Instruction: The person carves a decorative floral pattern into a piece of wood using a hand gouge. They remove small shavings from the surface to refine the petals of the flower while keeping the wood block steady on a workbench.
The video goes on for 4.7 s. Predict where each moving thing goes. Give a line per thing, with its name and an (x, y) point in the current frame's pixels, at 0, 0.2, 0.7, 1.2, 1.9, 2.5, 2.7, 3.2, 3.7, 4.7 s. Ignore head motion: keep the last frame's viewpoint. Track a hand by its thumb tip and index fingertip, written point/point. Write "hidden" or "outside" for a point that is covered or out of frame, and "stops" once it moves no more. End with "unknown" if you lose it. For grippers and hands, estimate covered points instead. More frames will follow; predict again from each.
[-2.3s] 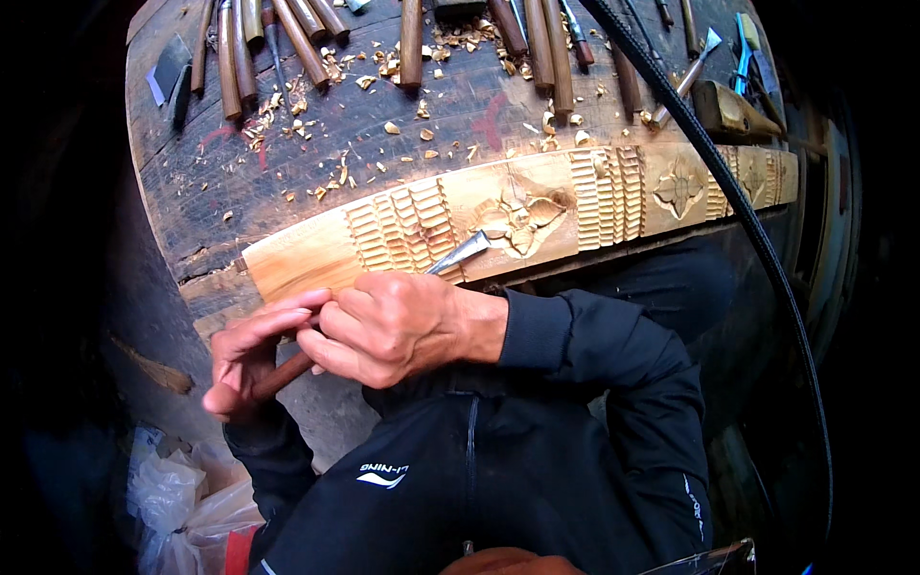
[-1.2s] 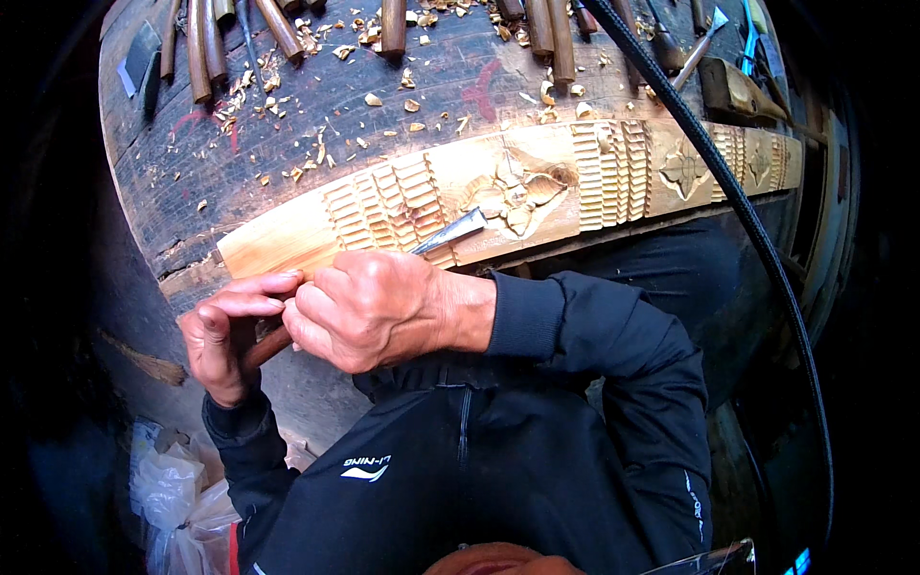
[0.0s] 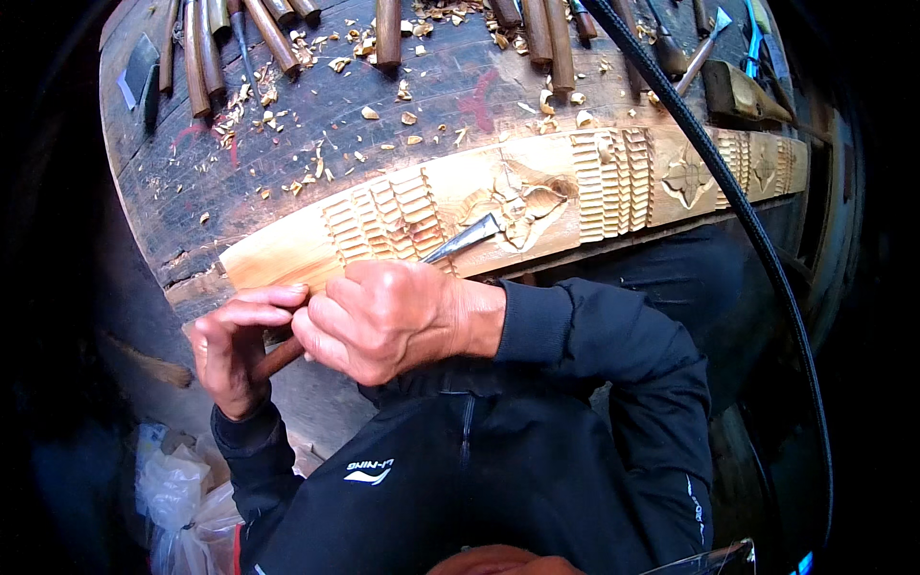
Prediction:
gouge with reddish-brown wooden handle: (377, 298) (364, 311) (365, 309) (376, 303) (380, 298) (370, 318) (370, 317) (379, 308) (386, 304) (374, 315)
left hand: (185, 339)/(281, 313) (171, 391)/(289, 311) (166, 383)/(291, 321) (200, 328)/(295, 325) (195, 327)/(294, 317) (179, 401)/(300, 337) (180, 393)/(300, 336) (214, 343)/(298, 334) (215, 336)/(299, 329) (191, 387)/(301, 338)
right hand: (328, 335)/(319, 311) (322, 348)/(314, 324) (321, 343)/(322, 324) (330, 342)/(342, 326) (332, 336)/(328, 313) (330, 353)/(325, 333) (334, 353)/(346, 336) (334, 346)/(335, 326) (340, 344)/(342, 322) (334, 353)/(329, 330)

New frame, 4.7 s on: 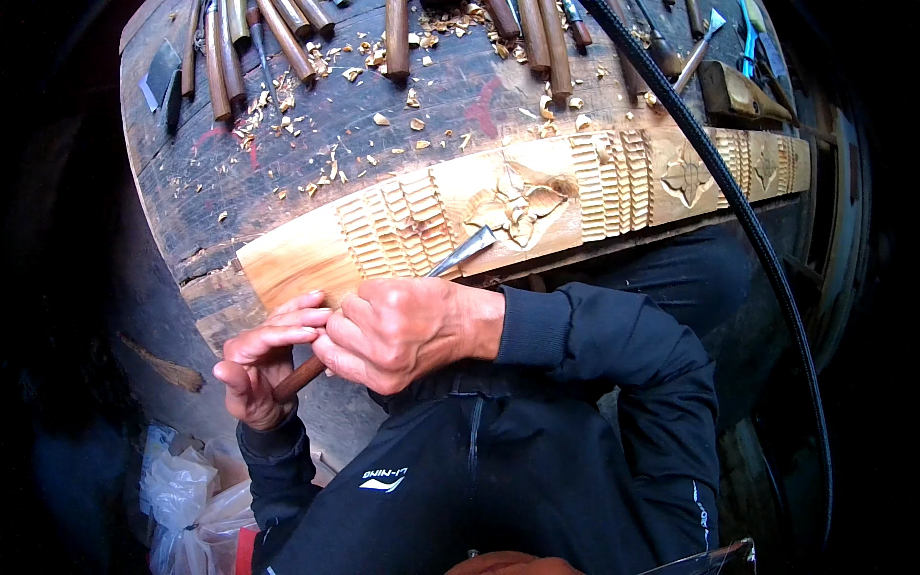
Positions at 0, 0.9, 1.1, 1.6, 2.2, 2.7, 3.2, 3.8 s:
gouge with reddish-brown wooden handle: (384, 313) (393, 307) (395, 306) (384, 308) (373, 313) (362, 303) (367, 291) (368, 289)
left hand: (202, 376)/(312, 334) (231, 344)/(313, 336) (232, 340)/(312, 336) (197, 348)/(301, 326) (178, 383)/(294, 345) (170, 356)/(281, 328) (173, 311)/(274, 303) (170, 280)/(275, 283)
right hand: (344, 350)/(339, 327) (356, 343)/(348, 321) (359, 342)/(348, 318) (347, 344)/(338, 320) (335, 350)/(329, 327) (320, 336)/(319, 314) (313, 323)/(316, 299) (322, 322)/(313, 294)

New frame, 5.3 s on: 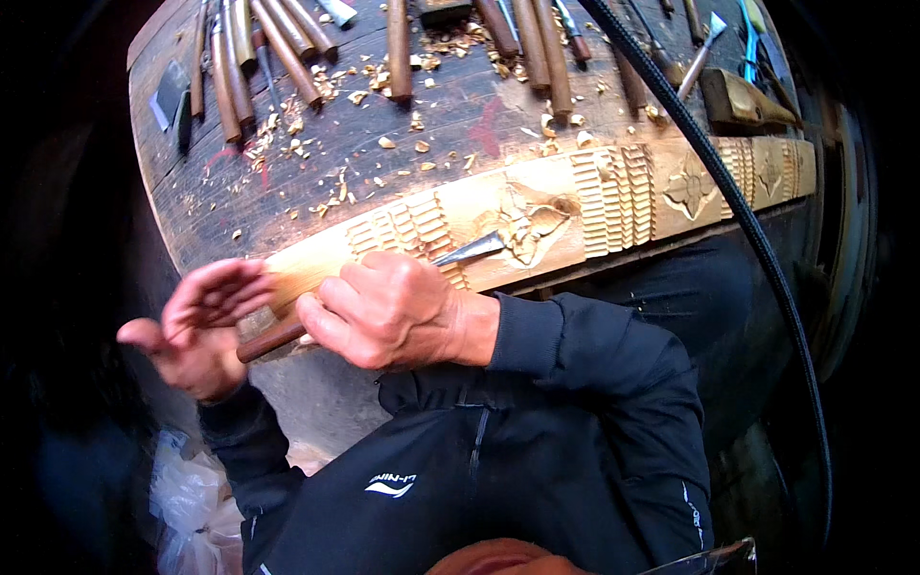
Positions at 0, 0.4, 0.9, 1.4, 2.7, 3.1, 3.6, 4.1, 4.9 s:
gouge with reddish-brown wooden handle: (371, 296) (370, 296) (371, 292) (369, 293) (451, 399) (411, 351) (380, 323) stops
left hand: (121, 342)/(239, 264) (127, 357)/(235, 267) (140, 351)/(250, 263) (131, 356)/(228, 254) (382, 337)/(376, 305) (187, 387)/(291, 329) (188, 403)/(296, 333) (186, 397)/(296, 336) (177, 381)/(299, 338)
right hand: (334, 327)/(323, 304) (336, 322)/(322, 300) (339, 317)/(321, 294) (337, 317)/(321, 295) (417, 428)/(403, 403) (374, 376)/(350, 352) (345, 353)/(327, 331) (335, 349)/(331, 331) (335, 351)/(342, 335)

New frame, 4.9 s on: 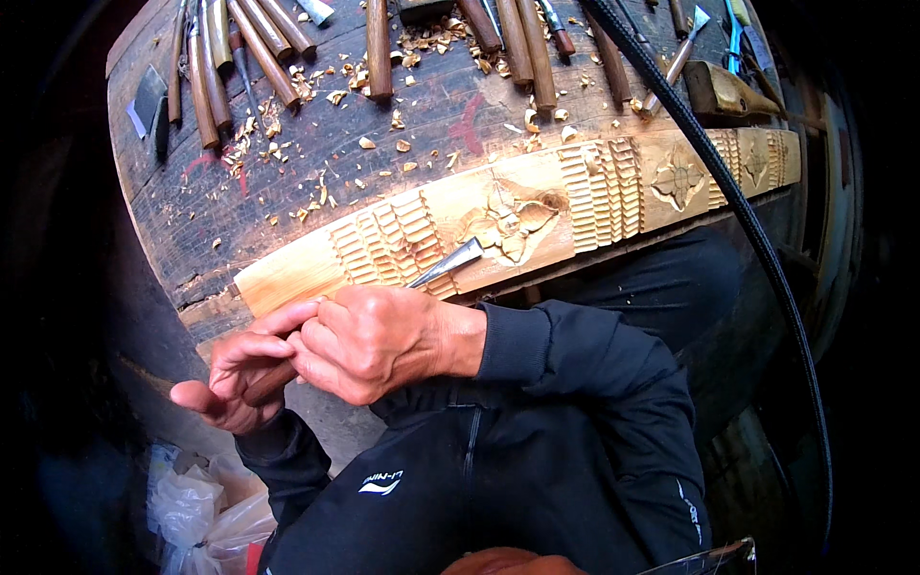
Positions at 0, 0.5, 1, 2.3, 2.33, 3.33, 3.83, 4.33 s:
gouge with reddish-brown wooden handle: (364, 322) (358, 319) (369, 307) (261, 355) (259, 355) outside outside (332, 2)
gouge with lighter brown wooden handle: (378, 36) (378, 36) (378, 36) (378, 36) (378, 36) (378, 36) (378, 36) outside
left hand: (164, 396)/(285, 347) (161, 385)/(279, 343) (170, 350)/(291, 315) (301, 342)/(320, 295) (311, 336)/(321, 295) (356, 70)/(325, 64) (391, 75)/(347, 68) (393, 73)/(367, 97)
right hand: (322, 358)/(329, 341) (316, 353)/(321, 335) (322, 349)/(312, 319) (331, 330)/(297, 304) (327, 328)/(293, 301) (543, 98)/(566, 104) (527, 93)/(548, 89) (526, 95)/(548, 88)

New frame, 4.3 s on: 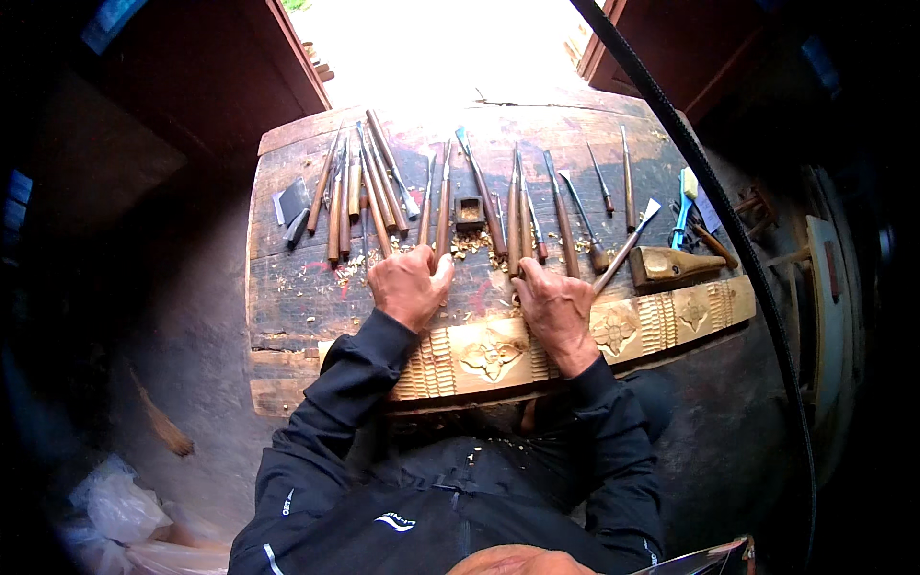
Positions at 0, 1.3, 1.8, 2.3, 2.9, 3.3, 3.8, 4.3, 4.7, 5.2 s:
gouge with reddish-brown wooden handle: (425, 211) (425, 247) stops
gouge with lighter brown wooden handle: (443, 203) (413, 400) (383, 383) (387, 376) (394, 368) (391, 372) (393, 363) (399, 361) stops
left hand: (446, 258)/(428, 269) (329, 426)/(328, 422) (251, 385)/(313, 371) (253, 373)/(320, 384) (280, 349)/(331, 369) (241, 372)/(318, 380) (280, 352)/(334, 350) (312, 345)/(343, 355) (319, 340)/(344, 356) (320, 336)/(343, 355)
right hand: (518, 283)/(530, 279) (379, 419)/(374, 394) (342, 403)/(329, 383) (340, 396)/(344, 388) (341, 388)/(349, 378) (341, 393)/(336, 374) (341, 385)/(338, 364) (347, 382)/(345, 364) (346, 380)/(346, 365) (351, 376)/(352, 362)

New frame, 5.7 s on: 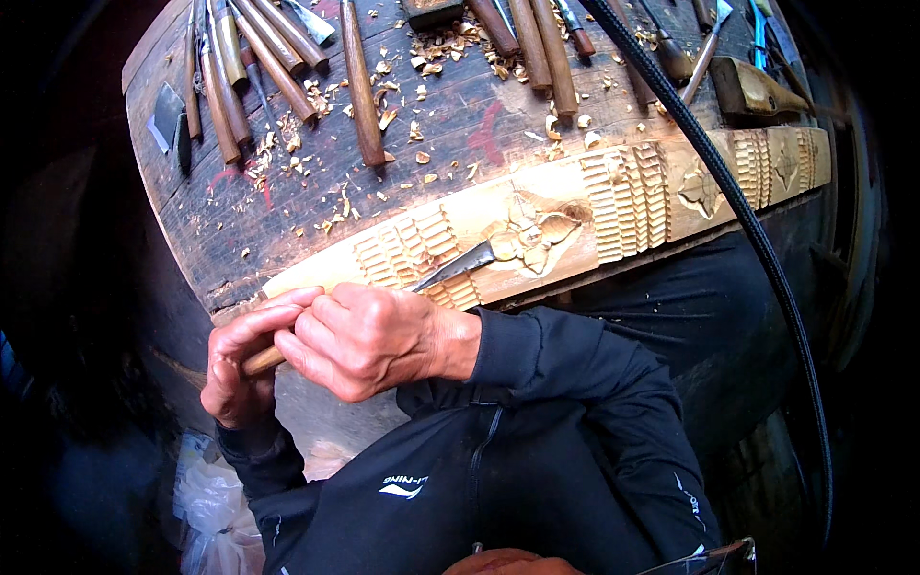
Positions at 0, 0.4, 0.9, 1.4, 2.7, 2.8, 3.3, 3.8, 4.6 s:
gouge with lighter brown wooden handle: (368, 309) (365, 304) (366, 309) (363, 303) (377, 283) (374, 284) (380, 282) (377, 278) (389, 360)
left hand: (208, 370)/(296, 311) (218, 364)/(293, 298) (218, 383)/(291, 312) (224, 374)/(284, 296) (252, 304)/(298, 267) (253, 304)/(295, 269) (261, 294)/(300, 269) (262, 271)/(301, 263) (263, 469)/(311, 354)
right hand: (314, 346)/(309, 328) (312, 344)/(316, 331) (313, 346)/(309, 328) (306, 343)/(287, 317) (306, 312)/(293, 287) (303, 313)/(291, 287) (309, 305)/(299, 279) (301, 297)/(297, 277) (336, 398)/(303, 373)

